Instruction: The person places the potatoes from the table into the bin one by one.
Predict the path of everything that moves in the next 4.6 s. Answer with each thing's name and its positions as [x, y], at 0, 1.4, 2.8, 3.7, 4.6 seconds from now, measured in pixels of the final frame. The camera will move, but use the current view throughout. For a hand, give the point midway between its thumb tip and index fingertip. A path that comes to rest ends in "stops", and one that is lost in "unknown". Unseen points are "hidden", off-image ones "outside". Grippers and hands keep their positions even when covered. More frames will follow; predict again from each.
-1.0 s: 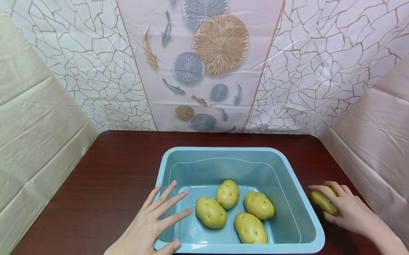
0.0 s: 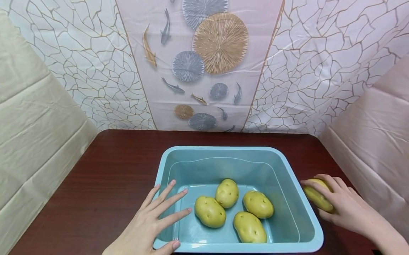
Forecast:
yellow-green potato: [319, 195] [316, 183] [295, 175] [278, 171] [262, 163]
right hand: [313, 196] [303, 184] [289, 177] [274, 177] [258, 170]

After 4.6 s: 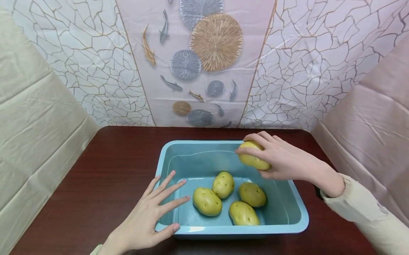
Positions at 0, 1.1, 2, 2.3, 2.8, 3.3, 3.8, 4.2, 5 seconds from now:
yellow-green potato: [254, 155] [239, 155] [219, 161] [216, 168] [212, 170] [210, 166] [211, 166] [192, 190] [192, 190]
right hand: [251, 161] [234, 160] [219, 168] [217, 176] [213, 177] [212, 175] [212, 174] [213, 171] [219, 169]

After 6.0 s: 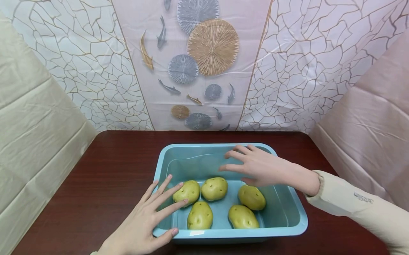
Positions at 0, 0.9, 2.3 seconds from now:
left hand: [189, 213] [180, 205] unknown
right hand: [234, 175] [249, 177] unknown

